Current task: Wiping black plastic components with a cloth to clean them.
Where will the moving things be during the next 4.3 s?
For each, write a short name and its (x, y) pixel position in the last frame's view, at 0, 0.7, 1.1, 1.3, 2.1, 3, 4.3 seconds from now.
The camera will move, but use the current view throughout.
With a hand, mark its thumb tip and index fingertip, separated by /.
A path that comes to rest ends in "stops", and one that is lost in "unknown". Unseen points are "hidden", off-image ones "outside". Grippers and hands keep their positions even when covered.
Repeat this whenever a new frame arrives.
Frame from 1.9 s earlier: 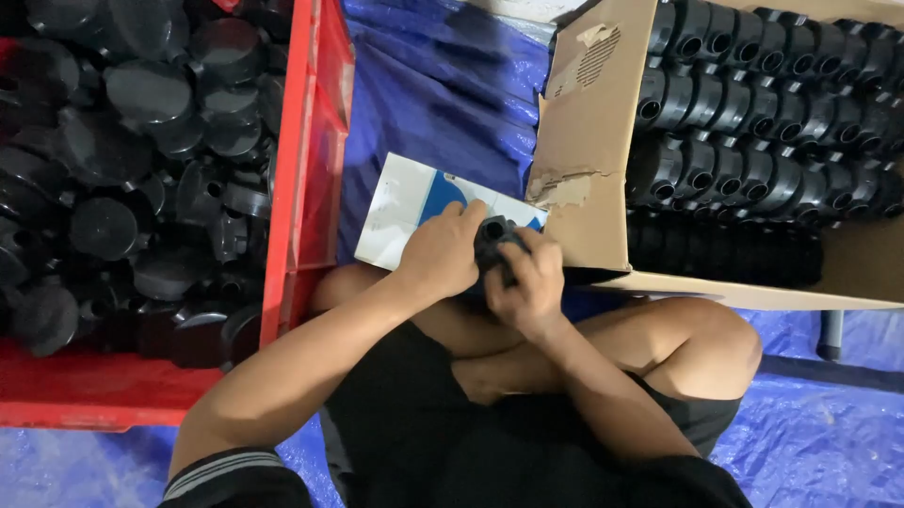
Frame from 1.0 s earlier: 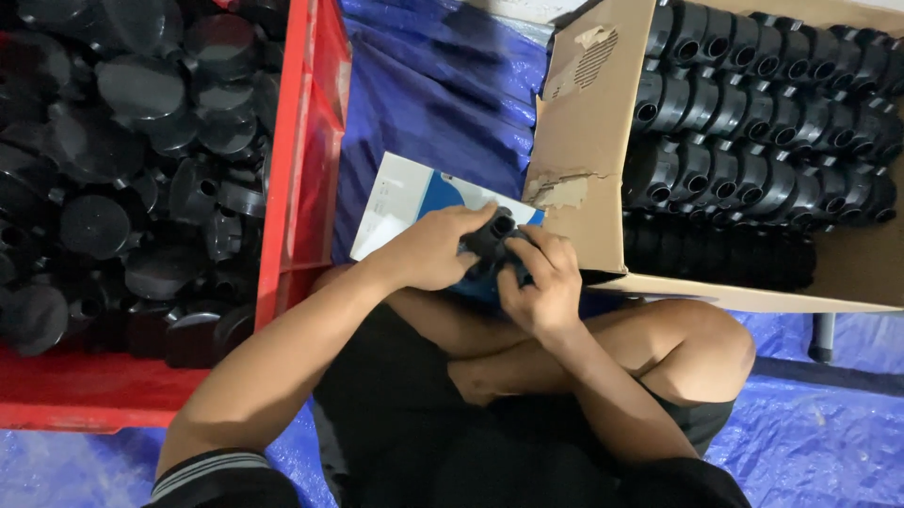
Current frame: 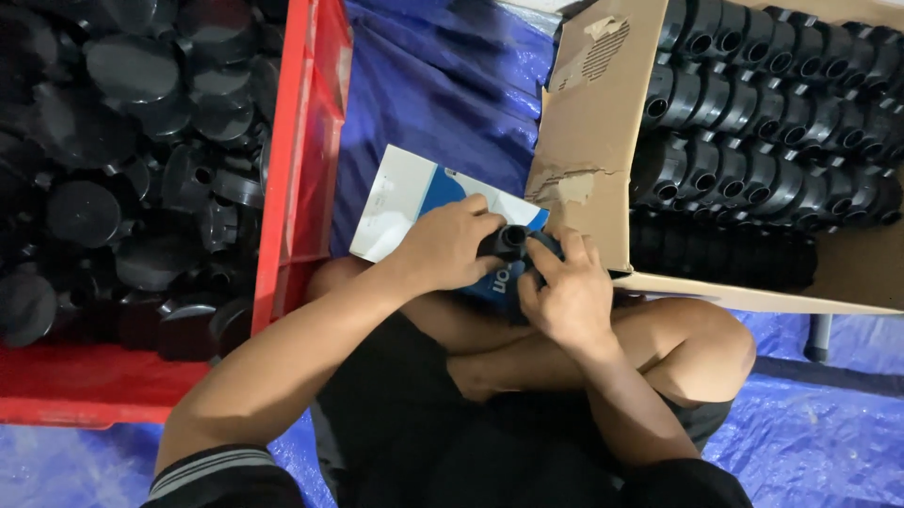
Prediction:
round black plastic component: (503, 243) (502, 238) (503, 232) (506, 231) (505, 238) (507, 224) (502, 225)
dark blue-grey cloth: (544, 253) (534, 246) (535, 240) (536, 237) (536, 248) (531, 247) (524, 233)
left hand: (500, 263)/(501, 226) (497, 264)/(500, 214) (484, 253)/(509, 216) (492, 259)/(512, 218) (488, 259)/(494, 215) (499, 254)/(508, 210) (497, 252)/(500, 201)
right hand: (532, 271)/(530, 244) (527, 260)/(522, 233) (518, 269)/(515, 224) (518, 268)/(521, 214) (538, 235)/(537, 217) (518, 258)/(517, 236) (529, 238)/(517, 223)

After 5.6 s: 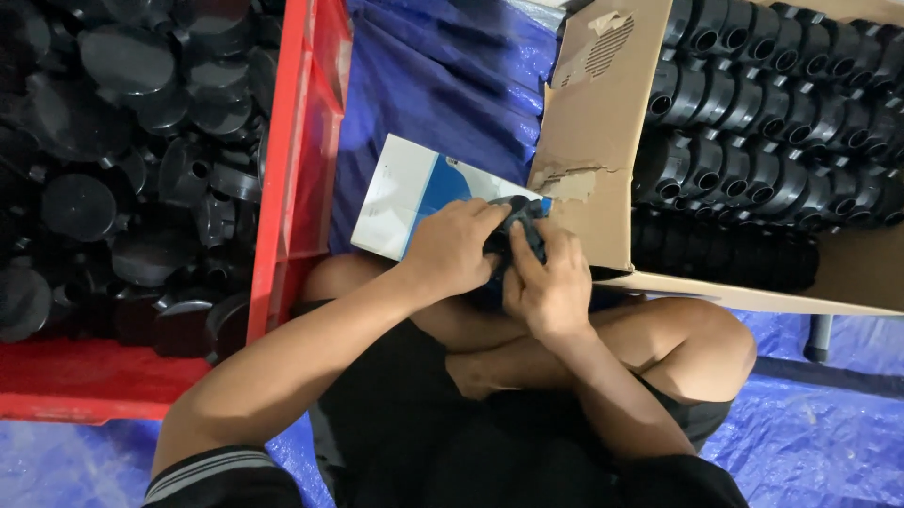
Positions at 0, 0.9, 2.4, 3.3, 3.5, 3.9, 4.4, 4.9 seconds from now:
round black plastic component: (506, 229) (502, 233) (490, 227) (486, 218) (481, 223) (482, 225) (492, 227) (493, 228)
dark blue-grey cloth: (530, 229) (530, 231) (529, 229) (521, 217) (512, 224) (511, 226) (524, 222) (526, 223)
right hand: (522, 262)/(512, 224) (525, 254)/(517, 218) (516, 248)/(514, 217) (515, 237)/(515, 202) (497, 256)/(493, 221) (498, 258)/(496, 221) (515, 247)/(518, 203) (518, 250)/(523, 201)

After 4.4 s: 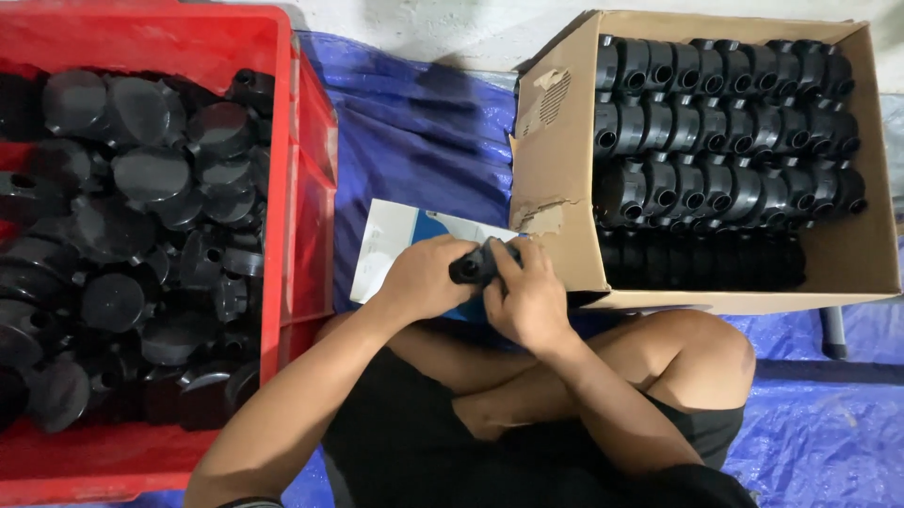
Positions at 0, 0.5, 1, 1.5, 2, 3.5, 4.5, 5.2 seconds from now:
dark blue-grey cloth: (500, 260) (502, 260) (504, 262) (501, 270) (500, 272) (490, 288) stops
left hand: (470, 283)/(477, 260) (476, 288)/(483, 257) (476, 290)/(483, 261) (469, 294)/(484, 235) (473, 290)/(473, 235) (464, 285)/(476, 250) (461, 279)/(473, 250) (452, 274)/(478, 243)
right hand: (496, 284)/(492, 243) (499, 286)/(496, 241) (500, 287)/(497, 243) (489, 296)/(494, 244) (488, 290)/(489, 253) (489, 308)/(472, 281) (486, 302)/(474, 282) (485, 299)/(477, 271)

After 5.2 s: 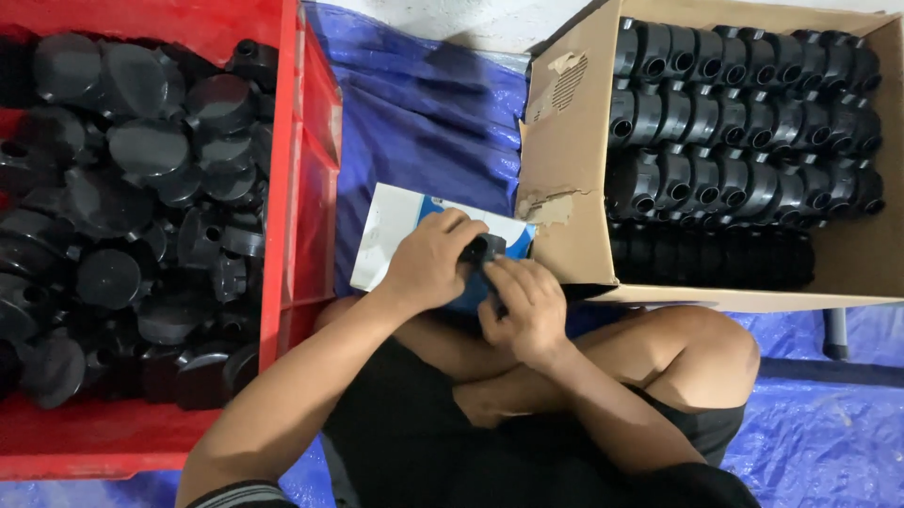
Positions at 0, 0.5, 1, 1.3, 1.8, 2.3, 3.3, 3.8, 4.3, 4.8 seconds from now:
dark blue-grey cloth: (497, 282) (498, 267) (495, 262) (508, 280) (499, 272) (497, 264) stops
right hand: (491, 291)/(484, 262) (499, 285)/(488, 259) (487, 291)/(475, 260) (503, 275)/(502, 241) (493, 273)/(490, 236) (475, 300)/(463, 267) (484, 290)/(473, 253) (476, 293)/(465, 262) (480, 299)/(470, 267) (485, 295)/(472, 260)

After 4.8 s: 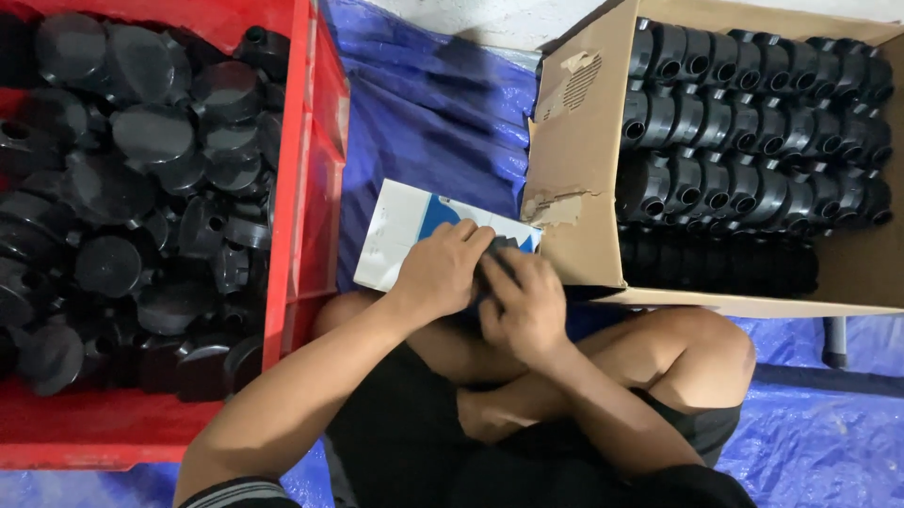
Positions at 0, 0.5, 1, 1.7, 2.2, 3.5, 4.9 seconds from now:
dark blue-grey cloth: (503, 260) (504, 259) (501, 277) (515, 266) (514, 280) (514, 278) (518, 288)
left hand: (468, 265)/(489, 242) (468, 274)/(489, 241) (469, 278)/(480, 243) (479, 266)/(481, 228) (489, 267)/(483, 232) (476, 262)/(482, 220) (476, 266)/(494, 235)
right hand: (493, 294)/(482, 258) (491, 297)/(481, 258) (493, 286)/(488, 251) (509, 271)/(501, 240) (522, 264)/(515, 243) (511, 266)/(509, 238) (524, 273)/(509, 249)

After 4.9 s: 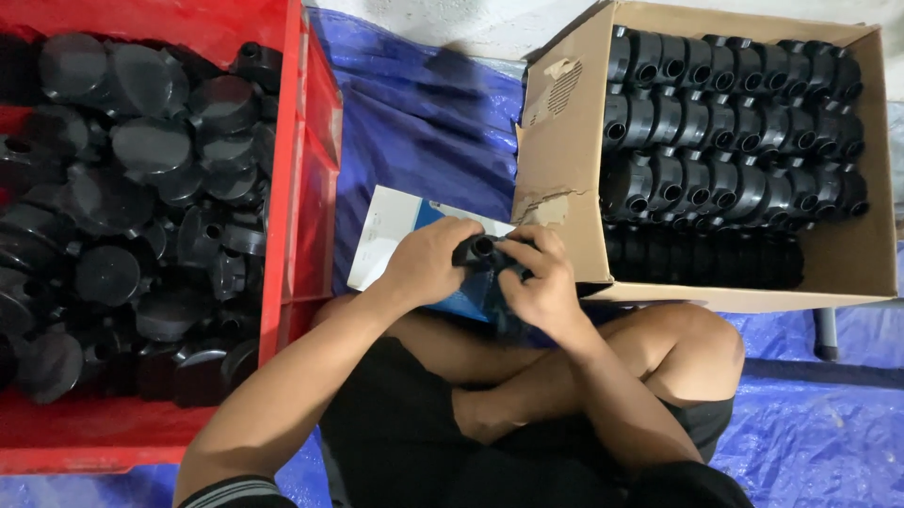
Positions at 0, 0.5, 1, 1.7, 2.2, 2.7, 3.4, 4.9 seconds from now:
dark blue-grey cloth: (508, 284) (513, 275) (510, 272) (514, 276) (504, 280) (513, 277) (507, 271) (494, 244)
right hand: (514, 269)/(499, 246) (517, 260)/(505, 235) (508, 266)/(502, 248) (513, 253)/(505, 233) (501, 277)/(487, 263) (517, 255)/(504, 246) (515, 274)/(497, 266) (483, 272)/(474, 256)

